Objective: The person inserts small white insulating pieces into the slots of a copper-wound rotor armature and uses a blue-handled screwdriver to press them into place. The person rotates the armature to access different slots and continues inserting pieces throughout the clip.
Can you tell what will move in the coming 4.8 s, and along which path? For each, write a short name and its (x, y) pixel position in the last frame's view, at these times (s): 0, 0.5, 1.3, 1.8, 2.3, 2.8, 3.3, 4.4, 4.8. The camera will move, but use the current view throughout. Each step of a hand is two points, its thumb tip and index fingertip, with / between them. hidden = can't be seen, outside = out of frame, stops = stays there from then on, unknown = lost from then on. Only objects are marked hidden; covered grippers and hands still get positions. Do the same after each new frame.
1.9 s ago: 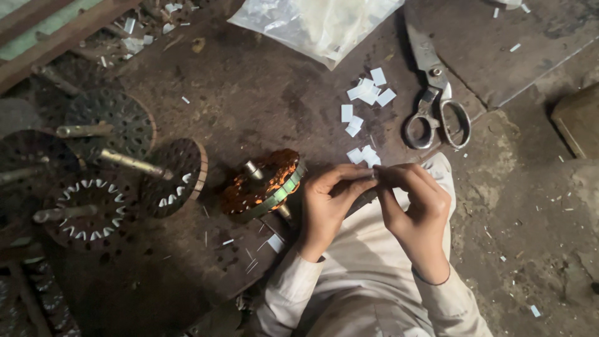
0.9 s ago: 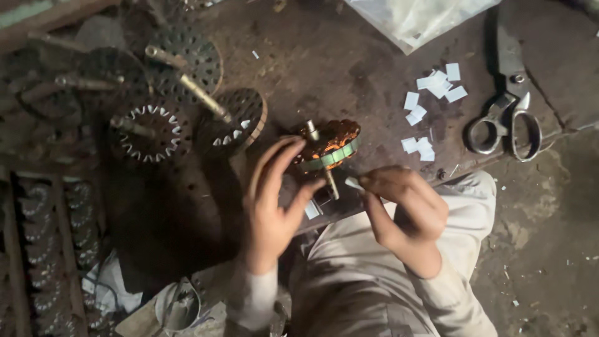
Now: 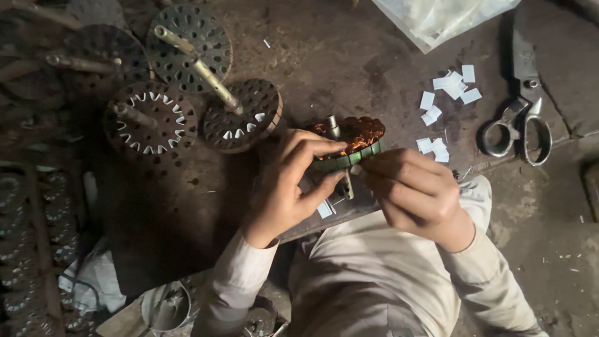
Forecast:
left hand: (341, 174)/(340, 142) (340, 171)/(342, 139) (342, 172)/(345, 136) (346, 167)/(351, 133) (343, 166)/(348, 134) (347, 176)/(354, 138) (368, 178)/(349, 135) (368, 171)/(351, 136) (366, 172)/(349, 138)
right hand: (375, 185)/(370, 176) (363, 183)/(357, 170) (357, 169)/(356, 174) (360, 181)/(359, 174) (356, 172)/(360, 174) (356, 169)/(358, 172) (353, 198)/(370, 123) (353, 190)/(368, 133) (353, 186)/(369, 134)

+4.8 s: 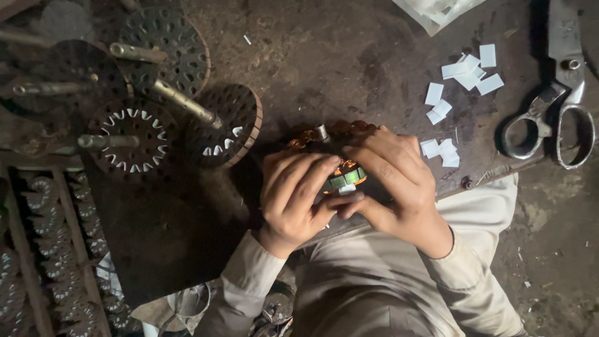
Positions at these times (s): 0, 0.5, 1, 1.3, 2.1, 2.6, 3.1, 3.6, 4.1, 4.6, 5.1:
copper-wound rotor armature with green rim: (334, 161) (334, 162) (337, 158) (336, 159) (343, 170) (336, 167) (335, 169) (334, 168) (335, 168) (335, 166) (338, 163)
blue-handled screwdriver: hidden hidden hidden hidden hidden (312, 231) (429, 287) (398, 276) (436, 303) (414, 270) (521, 206)
small white insulating piece: (347, 189) (348, 186) (350, 182) (348, 192) (386, 169) stops
left hand: (352, 191)/(329, 157) (349, 188)/(331, 156) (319, 183)/(330, 152) (321, 179)/(329, 151) (347, 194)/(355, 156) (340, 194)/(342, 156) (336, 195)/(342, 160) (338, 193)/(342, 164) (342, 191)/(343, 162) stops
right hand: (336, 207)/(355, 148) (343, 209)/(368, 148) (355, 189)/(350, 193) (360, 201)/(356, 207) (314, 206)/(319, 197) (353, 241)/(347, 221) (403, 225)/(410, 221) (395, 231)/(379, 218) (410, 233)/(417, 232) (394, 211)/(407, 212) (484, 185)/(488, 162)

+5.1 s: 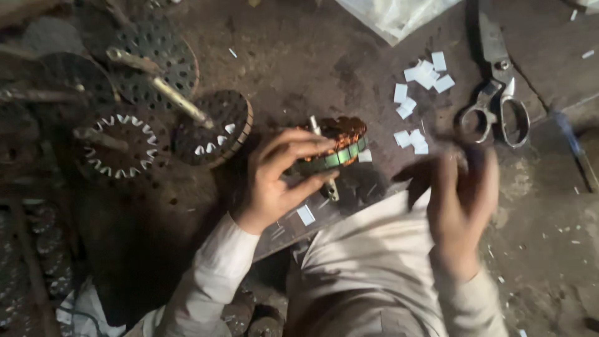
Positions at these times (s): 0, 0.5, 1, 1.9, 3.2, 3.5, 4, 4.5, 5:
blue-handled screwdriver: (471, 154) (350, 112) stops
small white insulating piece: (365, 155) (365, 155) (360, 161) (349, 173) (339, 170) (342, 170) (342, 170) (337, 175) hidden
left hand: (332, 174)/(327, 146) (333, 176)/(326, 147) (333, 176)/(328, 146) (334, 182)/(330, 149) (327, 177)/(332, 148) (328, 176)/(334, 147) (326, 177)/(334, 150) (342, 182)/(321, 147) (348, 185)/(326, 149)
right hand: (444, 160)/(444, 142) (369, 168)/(379, 134) (385, 221)/(377, 201) (364, 181)/(365, 173) (342, 185)/(344, 183) (342, 180)/(343, 178) (332, 173)/(341, 189) (344, 192)/(347, 132) (343, 177)/(350, 144)

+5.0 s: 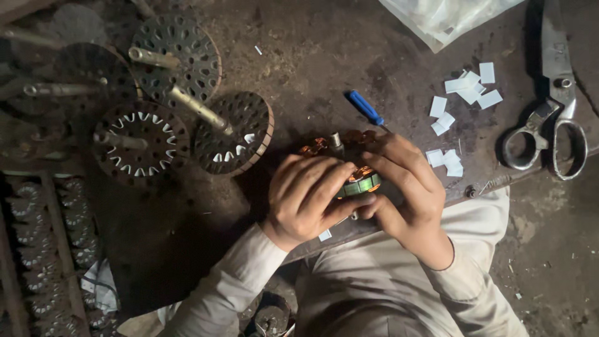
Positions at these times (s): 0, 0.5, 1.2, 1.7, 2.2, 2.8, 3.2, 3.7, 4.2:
copper-wound rotor armature with green rim: (344, 169) (343, 168) (345, 167) (349, 168) (338, 158) stops
blue-handled screwdriver: (377, 119) (377, 119) (377, 119) (383, 113) (519, 244) (419, 228) (431, 237) (479, 211) (434, 216)
left hand: (366, 200)/(346, 162) (362, 201)/(353, 173) (359, 193)/(357, 164) (338, 186)/(337, 157) (329, 187)/(341, 150) (330, 183)/(341, 142) (347, 187)/(350, 148) (350, 186)/(341, 161) (350, 182)/(339, 160)
right hand: (362, 190)/(373, 156) (347, 216)/(370, 154) (467, 169)/(474, 147) (399, 128)/(406, 112) (453, 209)/(510, 202) (377, 204)/(396, 192) (397, 206)/(420, 215) (436, 198)/(471, 192) (398, 191)/(425, 195)

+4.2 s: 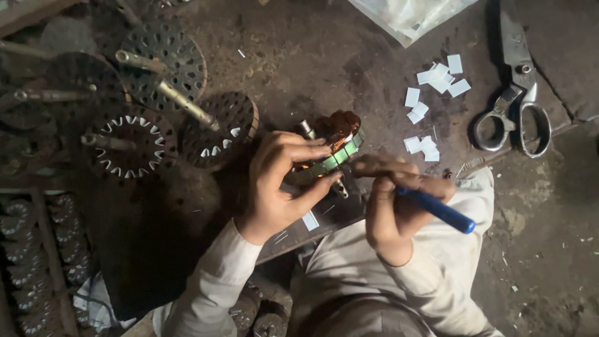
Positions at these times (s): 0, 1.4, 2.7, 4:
copper-wound rotor armature with green rim: (324, 152) (330, 151) (321, 157) (309, 128)
blue-handled screwdriver: (412, 195) (363, 112) stops
small white insulating piece: hidden (431, 144) (346, 119) hidden
left hand: (335, 174)/(322, 151) (338, 169)/(324, 146) (332, 130)/(336, 114) (256, 93)/(262, 84)
right hand: (380, 180)/(406, 182) (433, 154)/(451, 140) (358, 132)/(363, 121) (353, 145)/(360, 126)

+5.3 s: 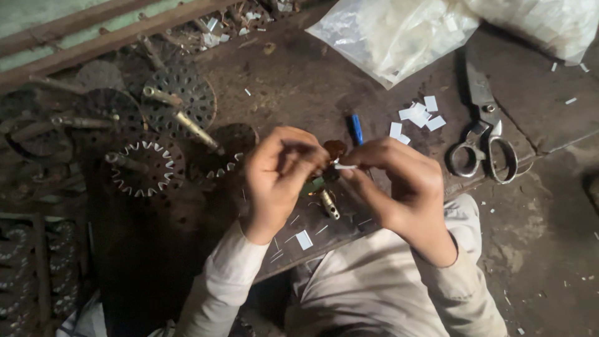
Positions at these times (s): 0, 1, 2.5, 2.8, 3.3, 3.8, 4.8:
small white insulating piece: (343, 166) (335, 187) (333, 191) (336, 188) (328, 187) (327, 184) (332, 188)
left hand: (315, 150)/(312, 147) (318, 197)/(313, 168) (321, 199)/(318, 170) (323, 199)/(319, 170) (326, 195)/(315, 167) (330, 204)/(311, 167) (320, 197)/(311, 172)
right hand: (352, 174)/(352, 164) (348, 198)/(351, 195) (345, 196)/(350, 199) (342, 201)/(340, 193) (332, 198)/(330, 188) (346, 216)/(330, 192) (324, 202)/(331, 198)

